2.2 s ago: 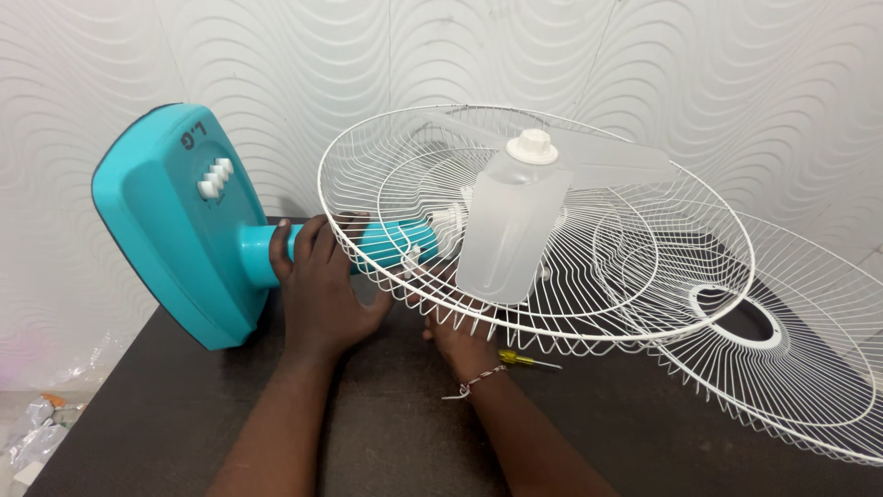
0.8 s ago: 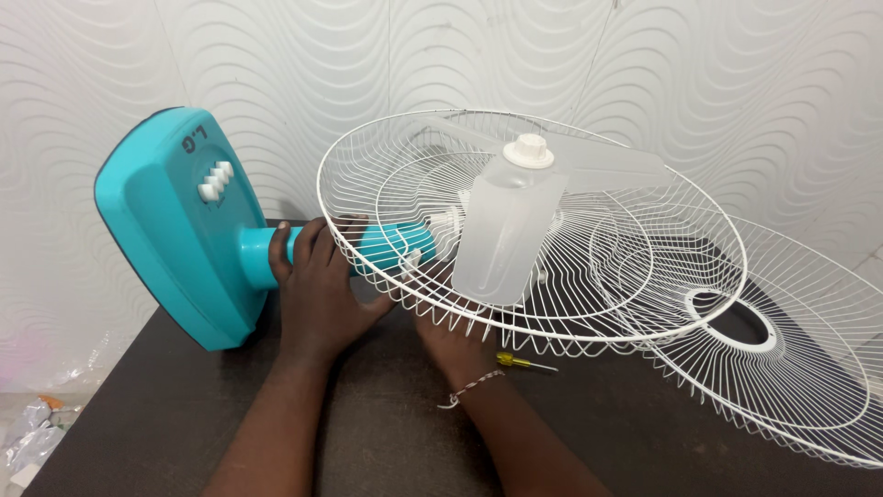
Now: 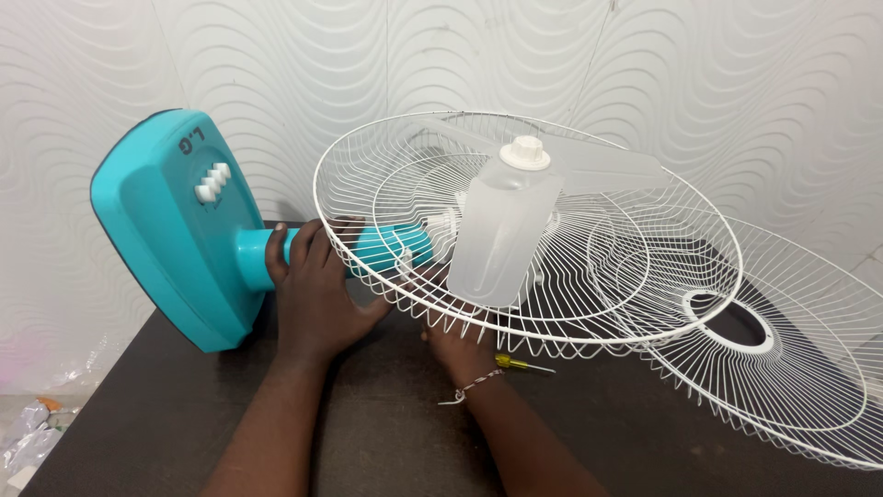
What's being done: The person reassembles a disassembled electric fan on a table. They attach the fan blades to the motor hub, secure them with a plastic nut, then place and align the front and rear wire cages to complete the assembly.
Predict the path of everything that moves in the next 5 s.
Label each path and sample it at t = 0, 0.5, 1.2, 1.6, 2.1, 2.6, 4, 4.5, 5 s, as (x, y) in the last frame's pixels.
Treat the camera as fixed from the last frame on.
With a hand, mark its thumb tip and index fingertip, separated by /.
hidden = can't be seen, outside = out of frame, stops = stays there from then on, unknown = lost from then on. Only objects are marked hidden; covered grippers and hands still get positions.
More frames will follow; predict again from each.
right hand: (427, 329)/(430, 305) (426, 297)/(426, 272) (411, 317)/(413, 291) (426, 297)/(429, 278) (411, 312)/(410, 314) (416, 298)/(420, 283) (425, 308)/(427, 291) (406, 318)/(402, 314) (421, 308)/(425, 287)

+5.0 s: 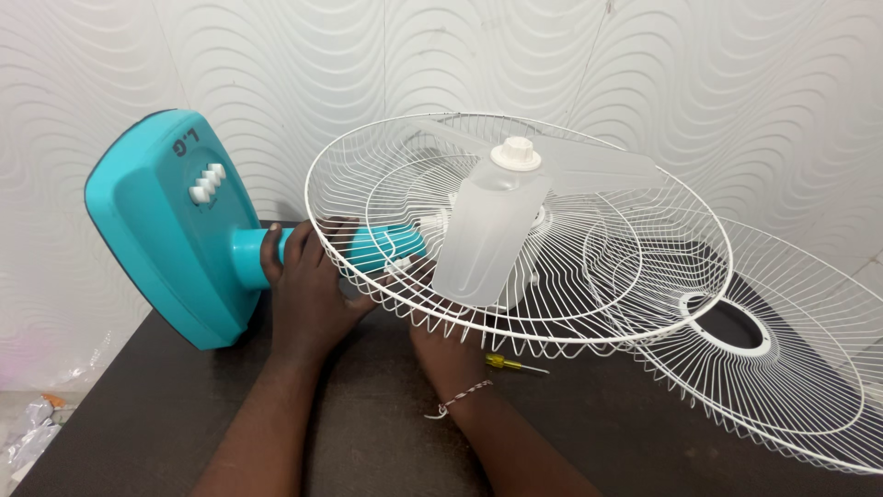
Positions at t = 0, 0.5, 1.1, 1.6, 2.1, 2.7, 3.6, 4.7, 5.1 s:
left hand: (387, 286)/(352, 227) (380, 275)/(347, 228) (393, 288)/(349, 228) (393, 289)/(353, 229) (380, 282)/(352, 227) (377, 280)/(365, 233) (400, 275)/(376, 233) stops
right hand: (420, 307)/(424, 287) (418, 332)/(409, 315) (403, 323)/(402, 318) (424, 306)/(422, 284) (399, 303)/(406, 285) (402, 285)/(407, 265) (396, 269)/(395, 265) (412, 282)/(398, 286) (401, 312)/(402, 322)

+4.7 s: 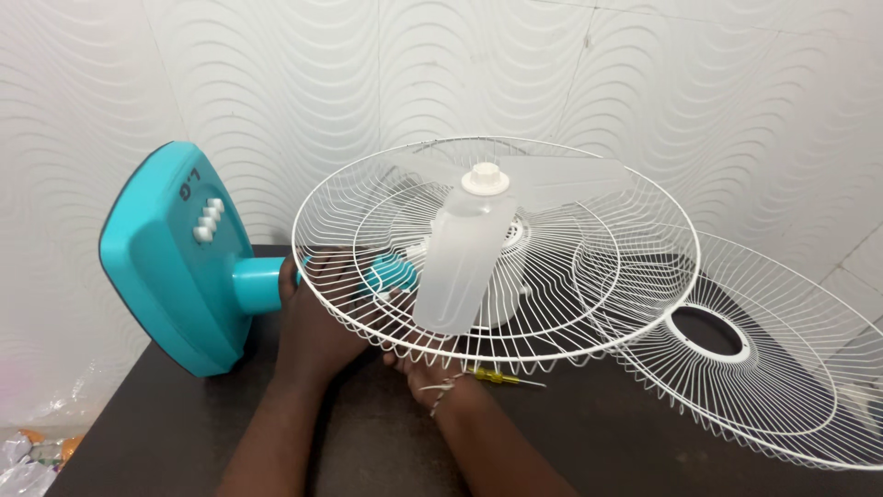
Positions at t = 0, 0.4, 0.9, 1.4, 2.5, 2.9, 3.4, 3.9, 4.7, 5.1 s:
small white plastic wing knob: (385, 297) (392, 298) (387, 301) (388, 298) (389, 291) (398, 290) (393, 292) (402, 291) (402, 289) (395, 292)
left hand: (395, 299)/(378, 262) (393, 301)/(374, 260) (390, 301)/(372, 258) (394, 301)/(382, 255) (371, 306)/(362, 259) (366, 306)/(362, 260) (368, 300)/(361, 259) stops
right hand: (409, 301)/(395, 305) (399, 330)/(400, 339) (380, 287)/(382, 287) (378, 287)/(380, 286) (384, 312)/(389, 311) (401, 320)/(405, 319) (396, 322)/(401, 320) (410, 341)/(417, 331) (410, 327)/(416, 317) (399, 336)/(407, 321)

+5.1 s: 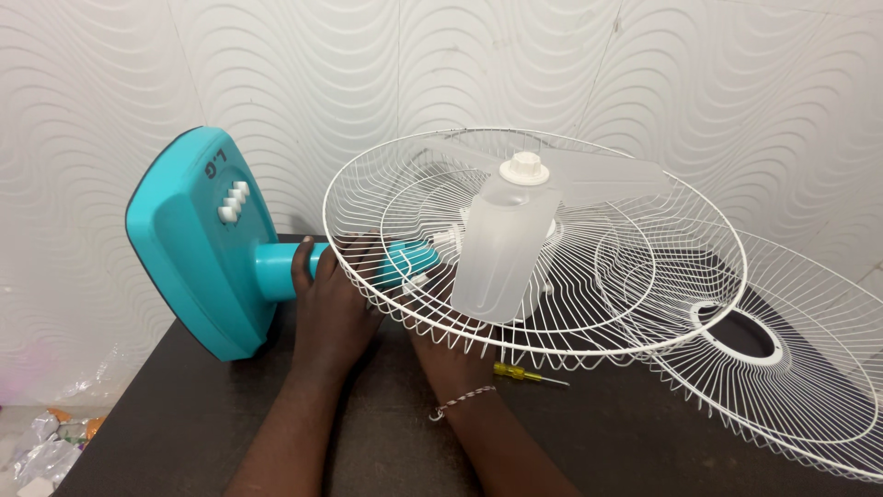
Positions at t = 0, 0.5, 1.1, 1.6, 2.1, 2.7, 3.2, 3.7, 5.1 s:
left hand: (392, 292)/(382, 247) (389, 294)/(383, 248) (394, 289)/(383, 246) (388, 291)/(380, 247) (393, 294)/(378, 247) (395, 303)/(381, 258) (421, 312)/(409, 301) (435, 336)/(430, 315) (401, 290)/(408, 288)
right hand: (416, 327)/(424, 312) (424, 321)/(431, 305) (425, 328)/(433, 306) (424, 308)/(430, 303) (469, 329)/(480, 307) (539, 312)/(545, 294) (536, 309)/(540, 295) stops

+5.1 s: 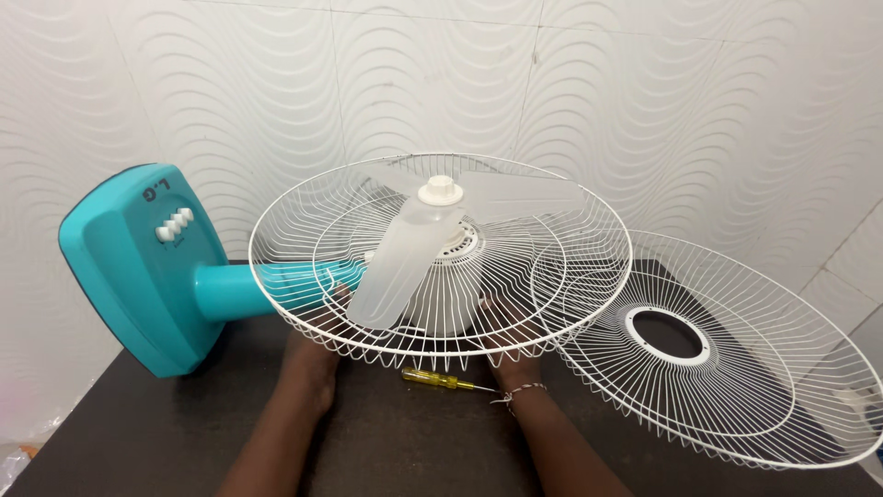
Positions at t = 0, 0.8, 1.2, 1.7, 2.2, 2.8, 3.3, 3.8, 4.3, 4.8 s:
left hand: (347, 299)/(356, 297) (350, 301)/(342, 295) (342, 311)/(331, 315) (341, 301)/(345, 316) (343, 313)/(333, 314) (339, 332)/(317, 328) (425, 356)/(402, 361) (571, 387)/(566, 347) (660, 462)/(648, 375) (713, 426)/(691, 412)
right hand: (485, 307)/(487, 306) (484, 313)/(487, 305) (483, 315)/(486, 303) (484, 321)/(485, 303) (483, 326)/(485, 309) (481, 346)/(491, 340) (505, 345)/(529, 352) (559, 354)/(559, 339) (617, 382)/(610, 371) (706, 338)/(704, 337)

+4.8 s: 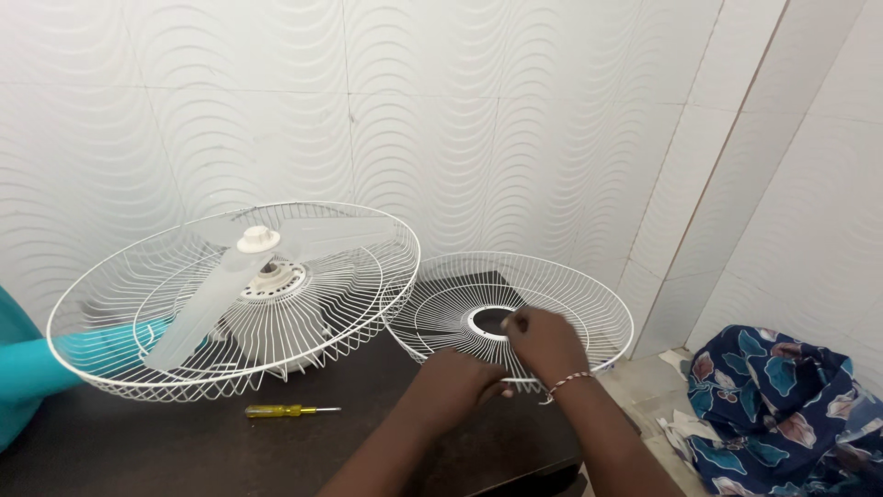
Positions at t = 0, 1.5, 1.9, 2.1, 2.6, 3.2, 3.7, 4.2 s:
white wire front fan guard: (497, 323) (532, 206) (440, 191) (395, 181) (274, 192) (269, 231) (274, 241) (270, 250)
left hand: (509, 392)/(498, 385) (362, 189)/(398, 196) (232, 182)/(240, 162) (188, 165)/(152, 153) (69, 210)/outside (82, 244)/(72, 255) (85, 246)/(89, 263) (76, 260)/(89, 279)
right hand: (509, 324)/(511, 323) (613, 304)/(616, 296) (566, 260)/(564, 242) (527, 244)/(524, 220) (424, 198)/(443, 180) (406, 214)/(420, 208) (403, 219)/(415, 211) (406, 229)/(413, 221)

